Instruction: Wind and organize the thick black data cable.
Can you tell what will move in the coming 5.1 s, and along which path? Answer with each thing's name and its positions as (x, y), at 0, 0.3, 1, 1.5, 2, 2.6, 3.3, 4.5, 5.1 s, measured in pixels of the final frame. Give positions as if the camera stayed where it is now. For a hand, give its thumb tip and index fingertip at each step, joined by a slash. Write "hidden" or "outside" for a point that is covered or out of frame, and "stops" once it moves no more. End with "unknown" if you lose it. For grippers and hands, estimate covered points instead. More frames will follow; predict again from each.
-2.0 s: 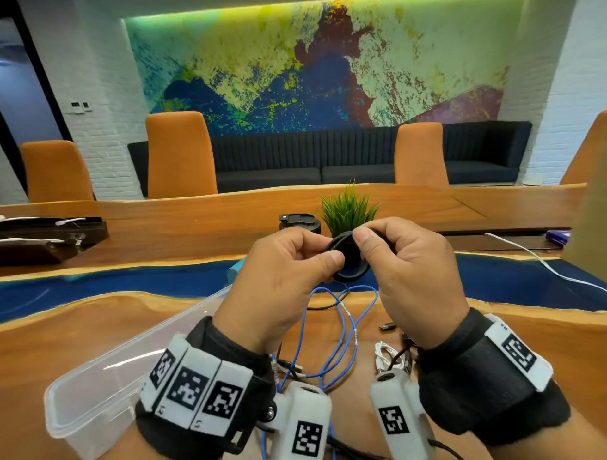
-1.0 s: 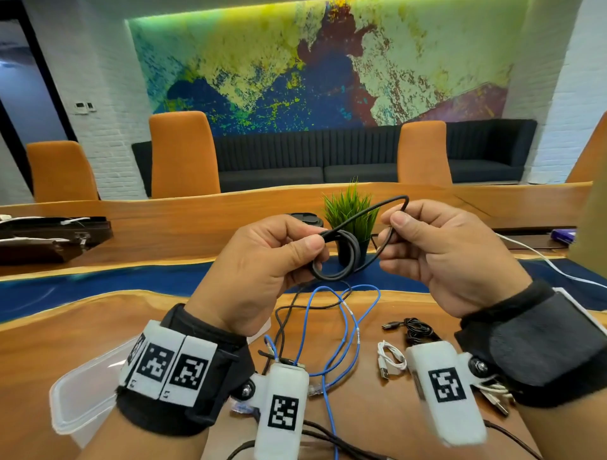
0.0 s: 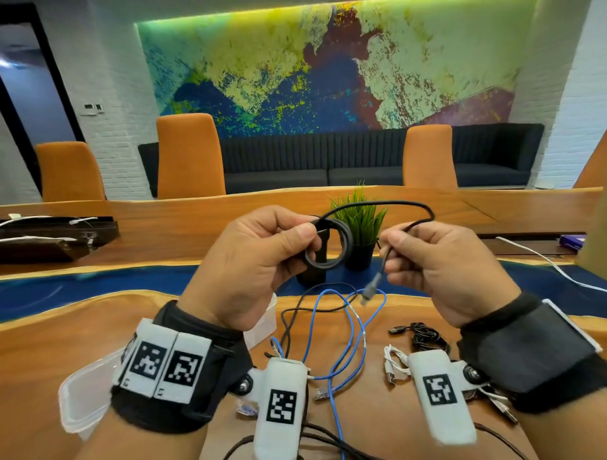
thick black data cable: (329, 244) (353, 263) (335, 239) (304, 206) (348, 230) (356, 235) (383, 268) (372, 263) (355, 267)
left hand: (308, 233)/(316, 228) (336, 249)/(343, 243) (319, 229)/(322, 217) (279, 205)/(284, 200) (321, 225)/(327, 214) (332, 223)/(337, 215) (366, 249)/(385, 240) (356, 256)/(365, 240) (346, 258)/(350, 247)
right hand: (391, 235)/(382, 242) (394, 228)/(382, 224) (343, 277)/(336, 258) (373, 269)/(363, 270) (383, 227)/(372, 216) (355, 274)/(342, 256) (404, 225)/(395, 227) (387, 248)/(391, 254) (360, 253)/(357, 276)

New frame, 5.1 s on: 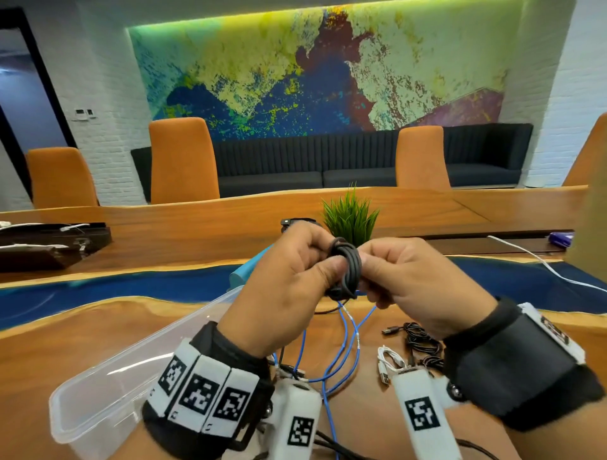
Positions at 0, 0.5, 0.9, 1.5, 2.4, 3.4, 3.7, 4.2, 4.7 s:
thick black data cable: (345, 269) (330, 265) (337, 252) (342, 246) (340, 255) (347, 265) (337, 263) (368, 271) hidden
left hand: (336, 260)/(339, 249) (327, 253)/(333, 255) (331, 251)/(331, 237) (339, 249)/(330, 238) (332, 250)/(330, 232) (333, 255)/(343, 239) (326, 245)/(339, 235) (348, 250)/(352, 239) unknown
right hand: (350, 255)/(348, 278) (354, 249)/(347, 249) (342, 257)/(345, 255) (353, 249)/(353, 236) (357, 256)/(353, 243) (381, 224)/(379, 233) (362, 245)/(365, 236) (375, 247)/(372, 250) unknown

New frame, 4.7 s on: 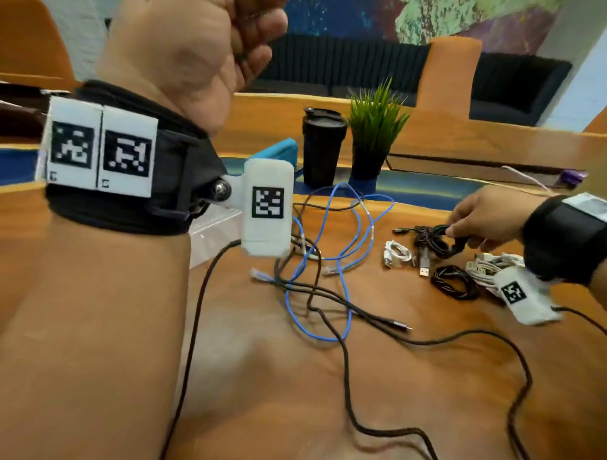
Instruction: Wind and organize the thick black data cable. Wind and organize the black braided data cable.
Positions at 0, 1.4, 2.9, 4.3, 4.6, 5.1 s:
black braided data cable: (346, 308) hidden (365, 133) (347, 65) (355, 54) outside

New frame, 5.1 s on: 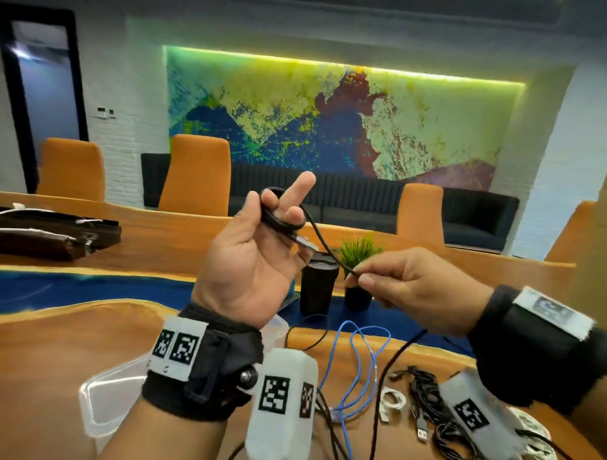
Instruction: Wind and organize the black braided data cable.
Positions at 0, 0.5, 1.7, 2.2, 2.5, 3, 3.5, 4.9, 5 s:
black braided data cable: (283, 213) (314, 242) (315, 254) (342, 267) (318, 241) (359, 268) (330, 247) (331, 232) (330, 217)
left hand: (255, 195)/(270, 201) (305, 220)/(328, 227) (303, 212)/(321, 220) (346, 244)/(371, 265) (324, 229)/(331, 224) (356, 240)/(396, 262) (330, 229)/(342, 221) (327, 231)/(335, 257) (331, 213)/(344, 238)
right hand: (361, 275)/(348, 285) (406, 213)/(395, 206) (337, 315)/(338, 322) (357, 217)/(370, 220) (334, 303)/(329, 315) (375, 205)/(383, 212) (344, 314)/(372, 321) (332, 240)/(341, 240) (334, 218)/(342, 219)

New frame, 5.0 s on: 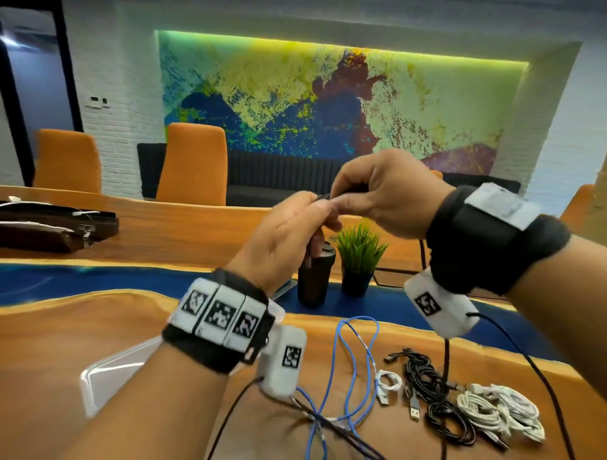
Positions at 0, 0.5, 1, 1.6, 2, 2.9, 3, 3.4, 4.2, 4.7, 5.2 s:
black braided data cable: (321, 204) (325, 166) (366, 136) (353, 132) (364, 166) (341, 203) (344, 202) (336, 166) (364, 201) (368, 217) (347, 234)
left hand: (322, 200)/(336, 225) (315, 141)/(320, 148) (376, 126)/(358, 143) (345, 92)/(353, 103) (386, 157)/(361, 180) (361, 190)/(352, 213) (356, 179)/(362, 198) (353, 143)/(349, 166) (356, 171)/(366, 191) (359, 208)/(370, 217) (332, 225)/(347, 230)
right hand: (325, 205)/(333, 206) (354, 161)/(348, 169) (359, 171)/(362, 179) (368, 181)/(365, 191) (382, 170)/(378, 180) (400, 149)/(394, 160) (402, 155)/(397, 168) (345, 261)/(346, 273) (374, 178)/(361, 190) (373, 192)/(364, 200) (341, 234)/(350, 237)

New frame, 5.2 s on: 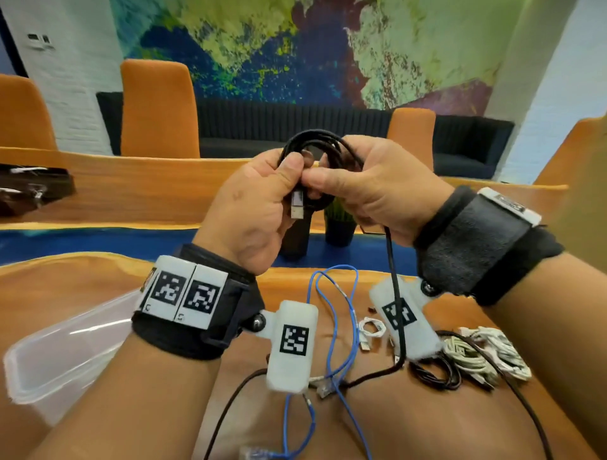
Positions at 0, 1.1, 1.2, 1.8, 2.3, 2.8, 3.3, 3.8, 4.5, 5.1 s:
black braided data cable: (319, 167) (205, 117) (210, 124) (351, 183) (350, 193) (384, 219) (379, 209) (282, 143) (343, 147) (348, 173)
left hand: (300, 156)/(318, 161) (167, 98)/(187, 109) (173, 102)/(195, 114) (321, 157)/(347, 172) (323, 166)/(350, 183) (373, 193)/(378, 210) (360, 188)/(368, 211) (262, 124)/(291, 139) (315, 133)/(337, 152) (315, 155)/(337, 166)
right hand: (310, 167)/(322, 170) (398, 170)/(385, 180) (401, 184)/(406, 209) (447, 172)/(431, 165) (430, 190)/(418, 176) (389, 209)/(369, 201) (379, 233)/(367, 231) (430, 238)/(419, 230) (314, 269)/(306, 232) (392, 209)/(380, 213)

